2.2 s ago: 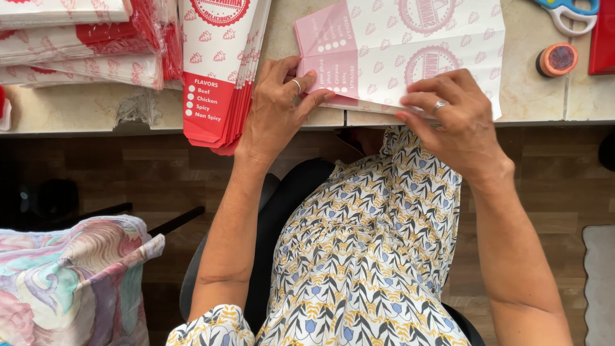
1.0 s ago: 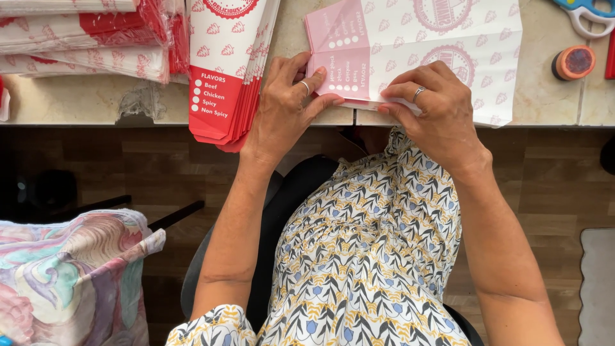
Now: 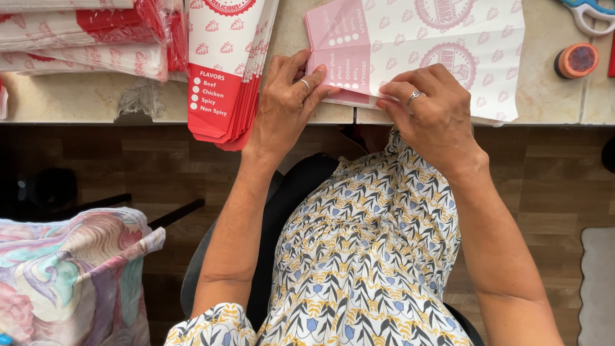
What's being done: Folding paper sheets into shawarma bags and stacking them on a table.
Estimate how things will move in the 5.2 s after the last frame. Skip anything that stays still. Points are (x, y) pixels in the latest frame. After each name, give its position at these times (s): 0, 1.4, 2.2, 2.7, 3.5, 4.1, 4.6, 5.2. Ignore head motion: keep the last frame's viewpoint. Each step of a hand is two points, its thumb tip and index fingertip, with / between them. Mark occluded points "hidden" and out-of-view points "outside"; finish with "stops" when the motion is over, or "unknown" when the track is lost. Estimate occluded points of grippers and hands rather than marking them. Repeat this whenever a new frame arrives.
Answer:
small round orange container: (577, 61) (577, 61) (577, 61) (577, 61) (577, 61) (577, 61) (577, 61) (551, 68)
left hand: (334, 89)/(322, 69) (330, 82)/(320, 83) (329, 80)/(304, 79) (349, 109)/(357, 94) (374, 153)/(390, 101) (362, 159)/(402, 98) (364, 152)/(402, 97) (369, 150)/(402, 96)
right hand: (378, 94)/(385, 88) (384, 91)/(393, 93) (385, 94)/(389, 92) (401, 99)/(410, 95) (421, 103)/(431, 98) (452, 104)/(463, 100) (480, 109)/(502, 99) (520, 72)/(543, 58)

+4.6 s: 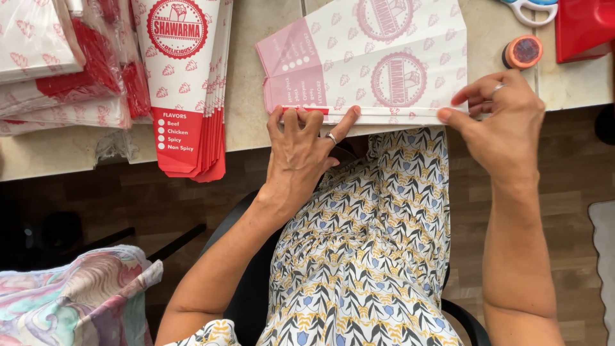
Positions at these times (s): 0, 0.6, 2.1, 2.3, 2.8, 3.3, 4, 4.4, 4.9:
printed shawarma paper wrapper: (371, 62) (371, 59) (365, 58) (368, 59) (364, 62) (365, 63) (362, 57) (361, 44) (365, 42)
small round orange container: (522, 52) (487, 66) (325, 105) (326, 106) (269, 106) (259, 99) (241, 94) stops
left hand: (336, 163)/(357, 109) (340, 162)/(357, 108) (353, 152)/(336, 100) (353, 139)/(335, 103) (282, 110)/(272, 104) (269, 98)/(264, 94) (336, 135)/(340, 124) (353, 138)/(345, 117) (362, 127)/(344, 96)
right hand: (437, 110)/(455, 98) (463, 71)/(479, 58) (320, 131)/(336, 71) (371, 125)/(372, 115) (369, 118)/(374, 112) (368, 121)/(372, 113) (364, 108)/(376, 112) (359, 94)/(371, 101) outside

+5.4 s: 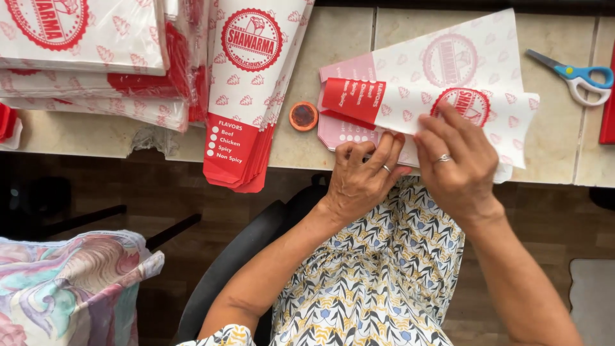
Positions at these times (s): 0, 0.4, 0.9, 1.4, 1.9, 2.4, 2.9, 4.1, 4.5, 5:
small round orange container: (304, 116) (304, 116) (304, 116) (304, 116) (304, 116) (304, 116) (304, 116) (358, 89) (443, 92) (351, 88)
left hand: (410, 166)/(400, 138) (388, 150)/(392, 143) (360, 116)/(360, 124) (361, 115)/(359, 122) (359, 114)/(362, 117) (362, 122)/(374, 123) (417, 184)/(418, 128) (410, 181)/(418, 130) stops
right hand: (414, 131)/(421, 131) (410, 137)/(412, 138) (417, 142)/(414, 142) (467, 152)/(471, 157) (475, 151)/(468, 157) (470, 162)/(468, 156) (446, 174)/(456, 157) (345, 95)/(341, 83) (430, 96)/(428, 84) (334, 93)/(332, 85)

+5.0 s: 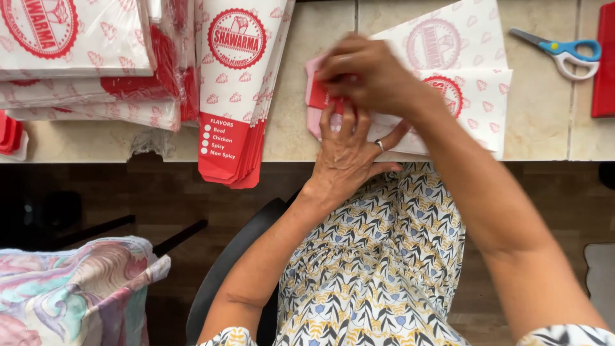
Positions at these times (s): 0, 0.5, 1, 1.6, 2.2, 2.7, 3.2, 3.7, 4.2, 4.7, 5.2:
printed shawarma paper wrapper: (423, 104) (415, 102) (415, 102) (415, 105) (416, 102) (250, 85) (233, 83) (231, 92) stops
small round orange container: (336, 81) (530, 90) (483, 119) (445, 70) (550, 107) (549, 107) (555, 110) (558, 114) stops
stack of unfolded pink-and-white paper sheets: (421, 60) (421, 60) (421, 60) (421, 60) (421, 60) (421, 60) (421, 60) (421, 60) (414, 88) stops
left hand: (403, 169)/(409, 121) (400, 170)/(407, 119) (401, 169)/(408, 119) (407, 167)/(406, 119) (378, 109)/(418, 104) (209, 121)/(212, 113) (258, 129)/(213, 119) (284, 125)/(252, 115) (328, 142)/(316, 78) (334, 140)/(314, 78) (372, 151)/(356, 90)
right hand: (321, 87)/(319, 79) (505, 90)/(528, 75) (465, 120)/(472, 108) (429, 74)/(434, 55) (526, 105)/(549, 89) (527, 101)/(549, 88) (545, 107)/(550, 93) (491, 125)/(505, 115) (469, 165)/(501, 123) (468, 159)/(503, 128) (448, 117)/(476, 71)

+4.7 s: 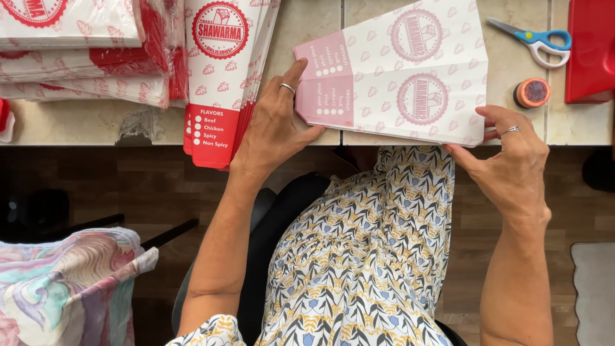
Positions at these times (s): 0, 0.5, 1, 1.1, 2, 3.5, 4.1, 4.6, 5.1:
left hand: (321, 124)/(300, 60) (358, 135)/(340, 70) (376, 133)/(364, 79) (377, 132)/(364, 83) (320, 126)/(301, 88) (324, 127)/(308, 105) stops
right hand: (450, 143)/(481, 111) (429, 99)/(454, 54) (348, 21)/(364, 25) (349, 24)/(365, 29) (458, 151)/(483, 106) (394, 132)/(399, 125) (396, 131)/(400, 129) stops

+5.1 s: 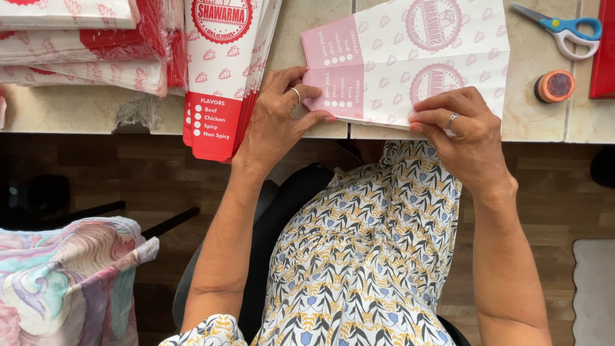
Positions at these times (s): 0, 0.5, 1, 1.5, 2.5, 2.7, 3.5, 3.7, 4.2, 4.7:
left hand: (332, 116)/(316, 93) (332, 113)/(315, 94) (331, 112)/(314, 94) (333, 115)/(316, 94) (334, 114)/(314, 93) (333, 118)/(314, 83) (324, 114)/(306, 76) (325, 116)/(306, 74) (323, 115)/(298, 70) (324, 115)/(299, 70)
right hand: (411, 119)/(412, 120) (398, 120)/(405, 116) (401, 118)/(406, 115) (401, 115)/(406, 113) (364, 110)/(371, 114) (367, 110)/(372, 113) (365, 114)/(369, 114) (365, 117)/(369, 114) (472, 81)/(502, 69) (475, 98)/(508, 84)

